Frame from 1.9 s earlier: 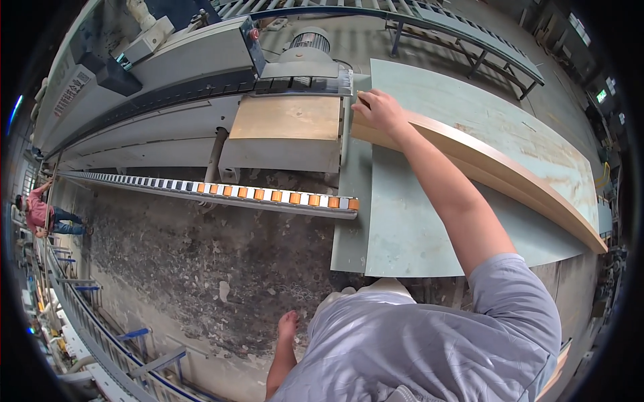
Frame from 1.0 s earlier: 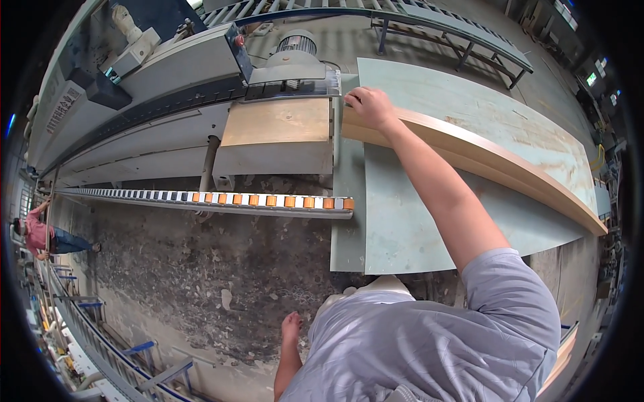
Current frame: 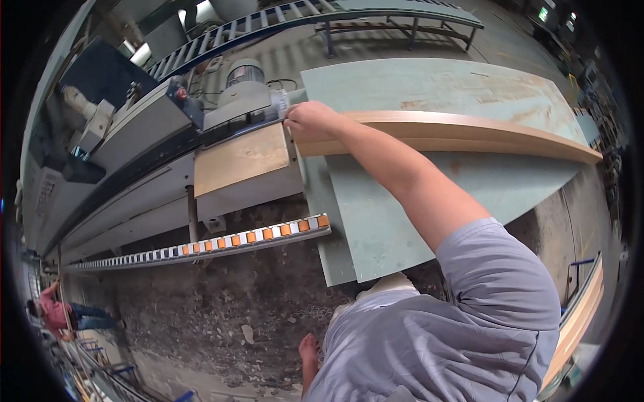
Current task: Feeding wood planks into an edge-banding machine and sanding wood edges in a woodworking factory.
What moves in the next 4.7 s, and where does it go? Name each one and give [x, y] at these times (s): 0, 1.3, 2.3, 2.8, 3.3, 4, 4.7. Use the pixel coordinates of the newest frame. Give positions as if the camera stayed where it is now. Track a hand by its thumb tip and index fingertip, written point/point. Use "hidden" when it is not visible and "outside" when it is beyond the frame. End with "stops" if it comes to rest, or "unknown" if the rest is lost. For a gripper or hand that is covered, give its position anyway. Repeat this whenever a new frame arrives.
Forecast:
long wood-veneered plank: [453, 133] [474, 133] [542, 146] [530, 173] [541, 166] [526, 185] [513, 163]
left hand: [309, 335]/[310, 332] [288, 234]/[291, 236] [315, 136]/[323, 137] [391, 191]/[400, 186] [440, 187]/[440, 186] [474, 191]/[454, 175] [465, 188]/[448, 184]
right hand: [287, 124]/[296, 124] [399, 260]/[398, 246] [534, 141]/[540, 155] [551, 166]/[551, 169] [504, 163]/[501, 147] [466, 181]/[467, 176] [462, 184]/[463, 180]

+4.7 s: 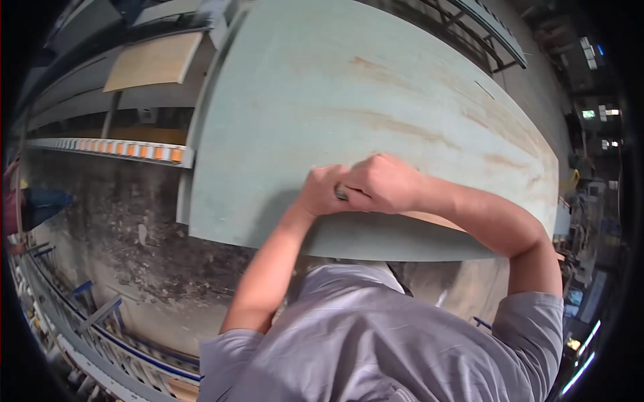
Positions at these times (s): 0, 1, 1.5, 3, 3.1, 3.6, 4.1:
long wood-veneered plank: [438, 220] [440, 210] [360, 188] [420, 203] [410, 207] [399, 217] [391, 215]
left hand: [364, 201]/[346, 182] [375, 213]/[358, 188] [377, 213]/[359, 189] [373, 215]/[357, 193] [375, 216]/[356, 192] [362, 207]/[353, 185] [362, 207]/[358, 180]
right hand: [350, 195]/[359, 190] [363, 201]/[371, 197] [361, 200]/[381, 198] [376, 207]/[366, 207] [375, 205]/[369, 203] [374, 192]/[374, 187] [368, 189]/[370, 184]

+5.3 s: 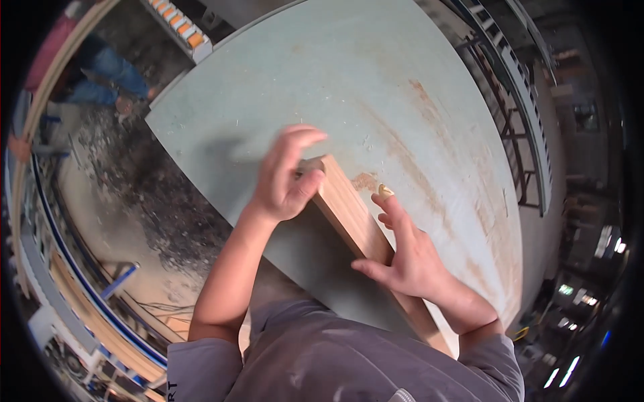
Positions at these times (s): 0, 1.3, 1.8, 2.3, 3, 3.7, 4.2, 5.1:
long wood-veneered plank: [382, 256] [400, 284] [397, 278] [395, 277] [394, 276] [395, 277] [396, 277] [343, 208]
left hand: [328, 177]/[320, 145] [304, 149]/[282, 151] [309, 145]/[273, 146] [305, 143]/[275, 150] [306, 141]/[274, 159] [309, 149]/[283, 151] [315, 143]/[275, 146] [310, 148]/[284, 143]
right hand: [357, 270]/[386, 193] [355, 249]/[371, 229] [353, 248]/[370, 231] [357, 245]/[364, 228] [362, 247]/[364, 231] [350, 247]/[365, 227] [353, 248]/[367, 230] [361, 248]/[367, 228]

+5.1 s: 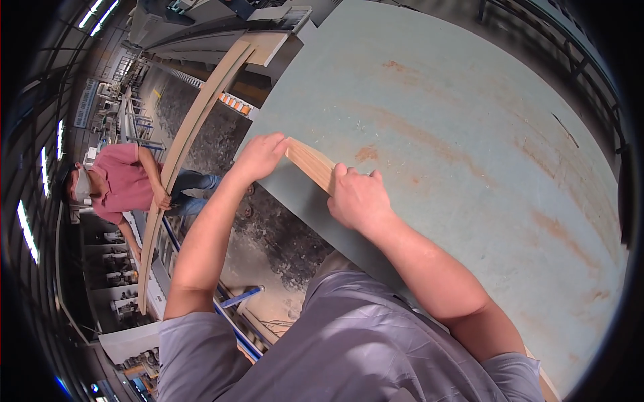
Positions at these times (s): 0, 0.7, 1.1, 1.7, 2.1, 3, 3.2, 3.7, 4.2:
long wood-veneered plank: [322, 171] [409, 227] [408, 229] [324, 172] [390, 245] [351, 210] [349, 203] [340, 185] [340, 180]
left hand: [285, 142]/[278, 145] [287, 141]/[277, 145] [287, 142]/[277, 144] [283, 143]/[291, 132] [300, 148]/[317, 145] [319, 181]/[321, 153] [318, 182]/[320, 153] [311, 181]/[319, 155] [318, 178]/[318, 155]
right hand: [342, 196]/[347, 181] [336, 197]/[345, 179] [338, 194]/[344, 180] [316, 194]/[341, 171] [287, 164]/[306, 155] [300, 151]/[308, 155] [301, 152]/[307, 156] [297, 155]/[303, 157] [296, 153]/[302, 157]

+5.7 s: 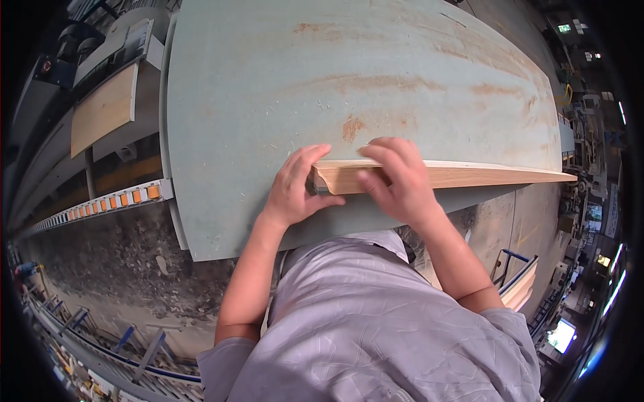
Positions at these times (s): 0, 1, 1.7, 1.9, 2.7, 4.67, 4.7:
long wood-veneered plank: [453, 174] [477, 175] [471, 170] [472, 170] [471, 168] [397, 171] [394, 171]
left hand: [345, 198]/[327, 149] [330, 189]/[334, 176] [332, 189]/[329, 170] [331, 194]/[327, 178] [332, 184]/[327, 164] [360, 192]/[335, 168] [360, 193]/[334, 169]
right hand: [360, 177]/[366, 158] [392, 150]/[394, 130] [392, 147]/[391, 132] [386, 151]/[387, 136] [392, 150]/[394, 140] [354, 171]/[338, 173] [352, 170]/[338, 171]

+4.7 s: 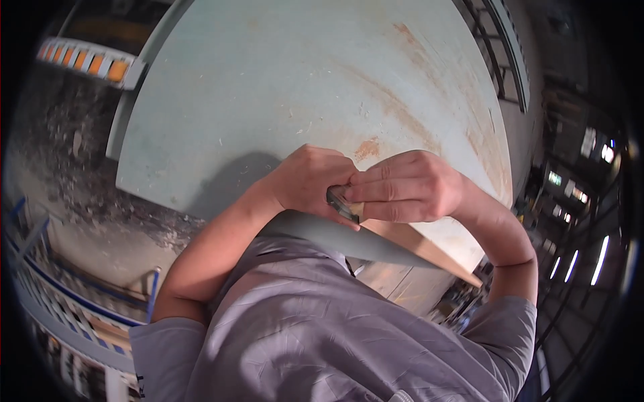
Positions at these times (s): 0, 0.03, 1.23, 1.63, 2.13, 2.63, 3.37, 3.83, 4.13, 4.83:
long wood-veneered plank: [413, 241] [411, 240] [390, 236] [383, 240] [381, 246] [380, 242] [382, 243] [392, 245] [394, 242] [402, 243]
left hand: [355, 227]/[344, 187] [356, 229]/[344, 188] [370, 219]/[353, 178] [365, 225]/[349, 180] [361, 219]/[351, 173] [360, 218]/[353, 171] [358, 215]/[350, 173] [358, 207]/[344, 173] [353, 207]/[349, 176] [344, 205]/[342, 175]
right hand: [377, 216]/[365, 210] [375, 213]/[367, 208] [363, 208]/[373, 200] [367, 208]/[355, 192] [371, 193]/[361, 190] [362, 206]/[364, 200] [373, 206]/[358, 190] [363, 206]/[357, 199] [362, 206]/[354, 201] [360, 204]/[357, 196]

